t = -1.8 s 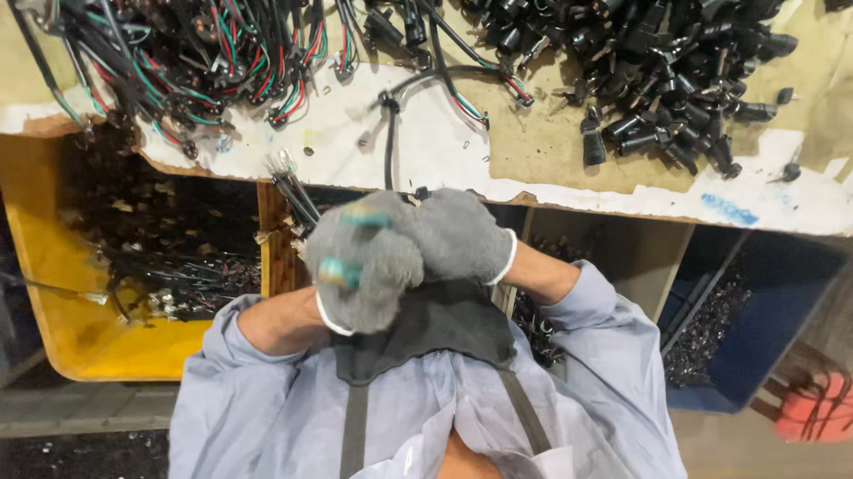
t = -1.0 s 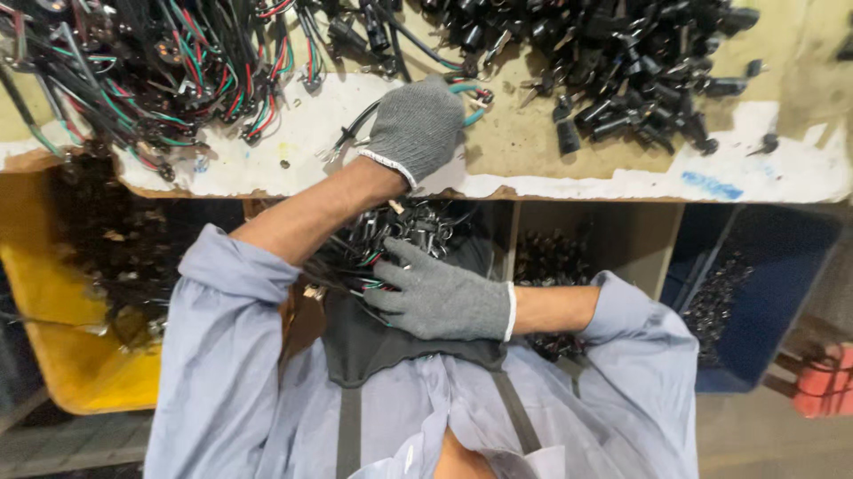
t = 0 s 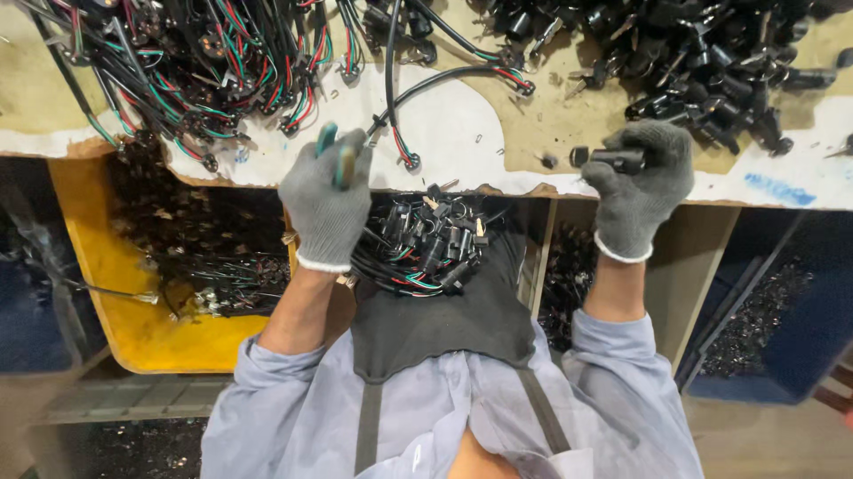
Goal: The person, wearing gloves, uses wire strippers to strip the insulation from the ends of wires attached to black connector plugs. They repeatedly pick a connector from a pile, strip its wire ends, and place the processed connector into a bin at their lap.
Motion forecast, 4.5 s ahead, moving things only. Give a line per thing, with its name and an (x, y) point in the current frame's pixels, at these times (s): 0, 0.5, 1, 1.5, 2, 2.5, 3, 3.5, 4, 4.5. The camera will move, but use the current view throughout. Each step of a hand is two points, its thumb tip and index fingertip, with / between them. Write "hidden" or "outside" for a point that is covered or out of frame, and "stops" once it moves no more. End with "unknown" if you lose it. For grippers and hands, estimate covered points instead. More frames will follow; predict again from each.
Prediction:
teal and yellow handled pliers: (337, 154) (412, 136) (413, 182) (319, 254) (354, 177) (263, 189) (305, 107) (394, 81) (378, 154) (371, 136)
black cable with red and green wires: (389, 73) (410, 54) (442, 120) (402, 148) hidden hidden hidden hidden hidden hidden
black cylindrical connector: (616, 160) (528, 182) (463, 224) hidden hidden hidden hidden hidden hidden hidden
left hand: (375, 154)/(369, 138) (425, 150)/(413, 126) (439, 211)/(445, 177) (372, 255)/(390, 239) (399, 175)/(395, 180) (327, 171)/(321, 167) (337, 116)/(319, 109) (426, 104)/(405, 101) (374, 153)/(372, 143) (391, 152)/(376, 138)
right hand: (581, 160)/(623, 129) (488, 188)/(508, 144) (438, 238)/(446, 187) (423, 255)/(420, 224) (448, 224)/(428, 164) (441, 100)/(447, 88) (670, 68)/(723, 38) (735, 5)/outside outside (492, 106)/(493, 68)

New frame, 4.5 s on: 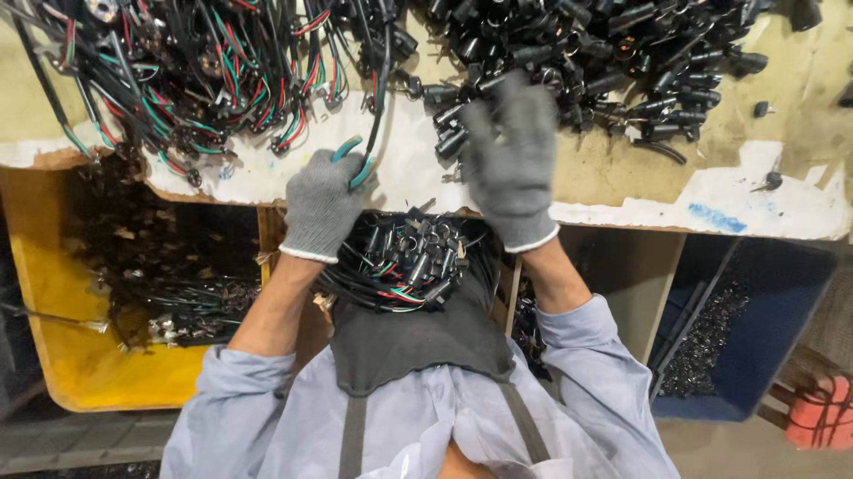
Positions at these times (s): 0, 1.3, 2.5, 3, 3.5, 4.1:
teal and yellow handled pliers: (355, 161) (324, 176) (403, 404) (369, 75) (352, 153) (383, 200)
black cable with red and green wires: (378, 100) (396, 149) (347, 231) hidden hidden hidden
black cable with red and green wires: hidden hidden hidden hidden (378, 88) (439, 142)
black cylindrical connector: hidden hidden hidden hidden (477, 109) (442, 226)
left hand: (373, 177)/(359, 164) (384, 199)/(378, 157) (439, 398)/(436, 387) (392, 98)/(362, 96) (372, 168)/(364, 159) (410, 224)/(415, 194)
right hand: (470, 138)/(472, 105) (446, 235)/(454, 227) (413, 284)/(412, 266) (405, 210)/(409, 165) (455, 102)/(477, 91) (413, 244)/(431, 196)

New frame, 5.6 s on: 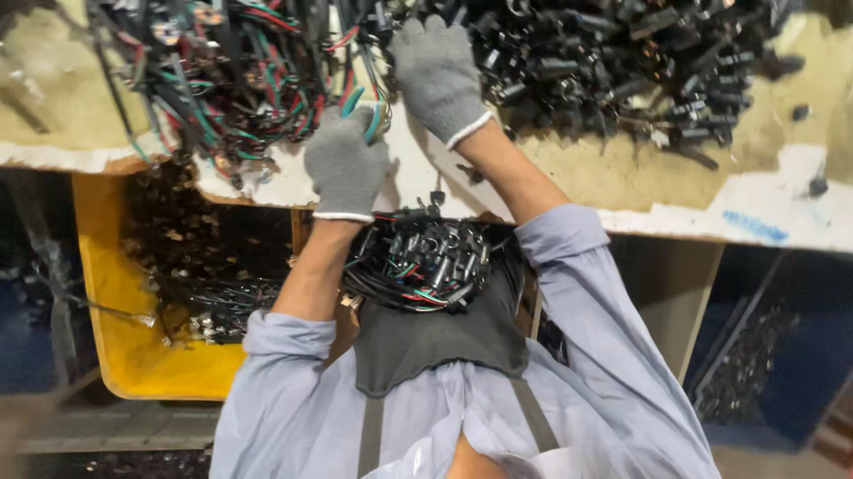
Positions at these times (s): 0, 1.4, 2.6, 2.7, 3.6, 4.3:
teal and yellow handled pliers: (364, 110) (402, 203) (516, 423) (460, 298) (356, 32) (396, 138)
black cable with red and green wires: (369, 60) (490, 153) (373, 249) hidden hidden hidden
black cylindrical connector: hidden hidden hidden hidden (525, 68) (491, 192)
black cable with red and green wires: hidden hidden hidden hidden outside (383, 78)
left hand: (390, 134)/(377, 116) (438, 224)/(446, 192) (502, 374)/(515, 352) (480, 295)/(472, 271) (386, 52)/(362, 53) (414, 157)/(392, 148)
right hand: (395, 51)/(398, 47) (433, 266)/(421, 208) (433, 286)/(427, 265) (433, 301)/(420, 263) (487, 55)/(510, 45) (471, 209)/(484, 173)

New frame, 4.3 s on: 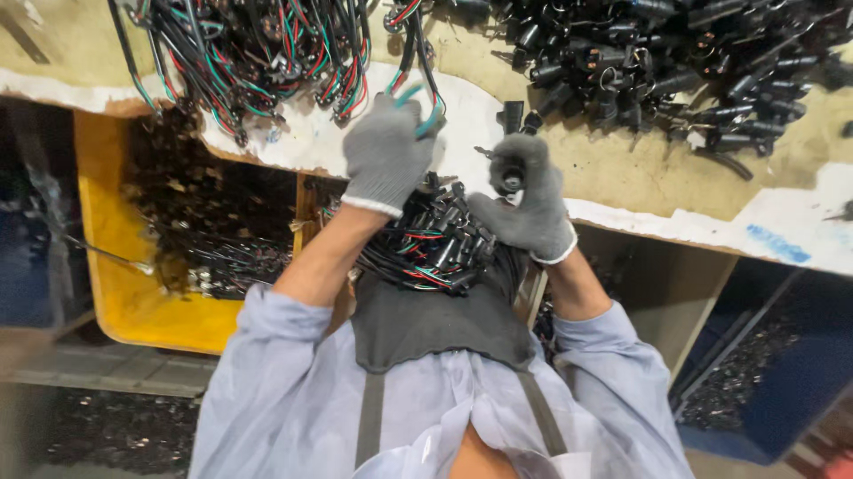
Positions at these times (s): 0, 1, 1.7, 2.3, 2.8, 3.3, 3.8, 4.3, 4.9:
teal and yellow handled pliers: (417, 108) (388, 117) (383, 164) (229, 196) (393, 177) (359, 103) (355, 93) (321, 106) (324, 177)
black cable with red and green wires: (411, 40) (405, 41) (458, 160) (494, 163) (411, 256) hidden hidden hidden hidden
black cylindrical connector: hidden hidden hidden hidden hidden hidden (584, 155) (492, 204) (486, 195)
black cable with red and green wires: hidden hidden hidden hidden hidden hidden hidden (349, 42) (378, 105)
left hand: (433, 131)/(411, 118) (397, 144)/(394, 114) (419, 200)/(425, 173) (365, 233)/(360, 205) (424, 211)/(412, 202) (382, 128)/(366, 113) (373, 107)/(367, 81) (356, 117)/(346, 98) (389, 186)/(398, 175)
right hand: (487, 193)/(506, 157) (468, 126)/(500, 117) (432, 238)/(453, 195) (436, 248)/(449, 225) (439, 313)/(430, 258) (526, 87)/(552, 85) (531, 136)/(555, 131) (482, 202)/(489, 199) (454, 206)/(471, 178)

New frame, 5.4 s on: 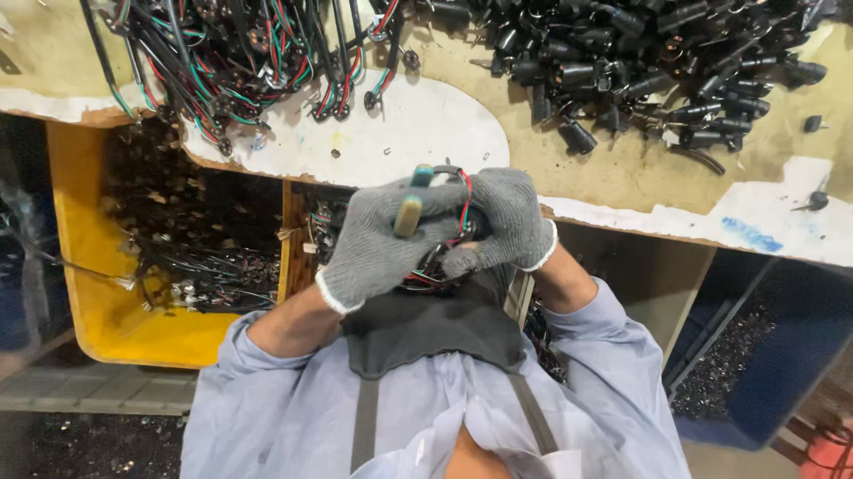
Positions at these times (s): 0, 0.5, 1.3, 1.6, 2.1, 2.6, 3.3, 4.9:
teal and yellow handled pliers: (414, 198) (338, 189) (474, 416) (322, 92) (334, 101) (241, 132) (282, 251) hidden
black cable with red and green wires: (453, 173) (449, 176) (384, 226) (369, 237) (363, 229) (363, 229) hidden hidden
black cylindrical connector: hidden hidden hidden hidden (569, 63) (449, 191) (437, 237) hidden
black cable with red and green wires: hidden hidden hidden hidden (328, 44) (325, 88) (453, 156) hidden
left hand: (451, 228)/(455, 193) (413, 215)/(407, 195) (456, 383)/(478, 357) (337, 115)/(323, 102) (348, 125)/(341, 99) (327, 167)/(329, 136) (376, 267)/(376, 238) unknown
right hand: (447, 268)/(444, 193) (443, 262)/(456, 219) (422, 282)/(416, 241) (452, 260)/(442, 221) (548, 63)/(560, 33) (427, 191)/(436, 158) (422, 255)/(437, 231) (533, 143)/(555, 139)

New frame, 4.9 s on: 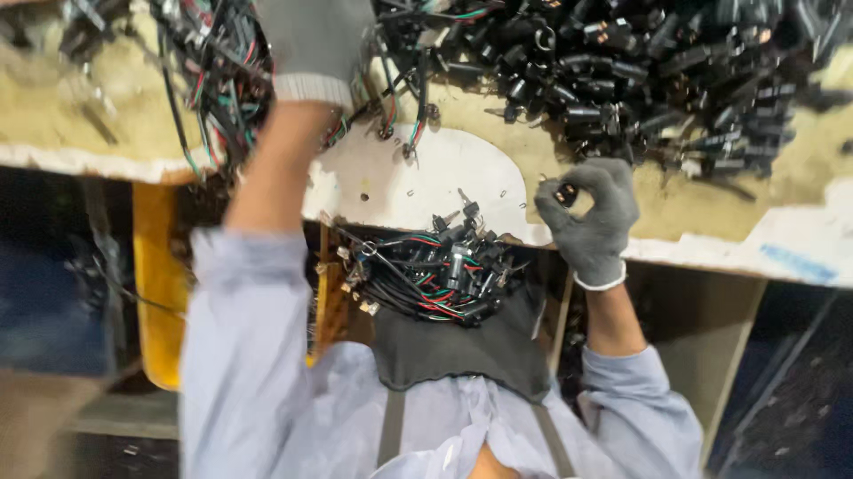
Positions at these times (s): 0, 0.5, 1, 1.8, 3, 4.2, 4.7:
teal and yellow handled pliers: hidden (402, 23) (461, 60) (418, 199) (407, 336) (386, 181) (442, 231)
black cylindrical connector: (566, 194) (527, 228) (574, 247) (529, 243) hidden hidden hidden
black cable with red and green wires: hidden hidden (456, 148) (456, 163) (438, 216) hidden hidden
black cable with red and green wires: hidden hidden hidden (419, 125) (419, 125) (432, 132) (473, 188)
black cylindrical connector: hidden hidden hidden hidden hidden (566, 196) (489, 273)
right hand: (548, 182)/(569, 179) (511, 231)/(518, 224) (546, 236)/(566, 235) (504, 232)/(523, 233) (448, 317)/(456, 282) (563, 204)/(559, 185) (461, 311)/(464, 240)

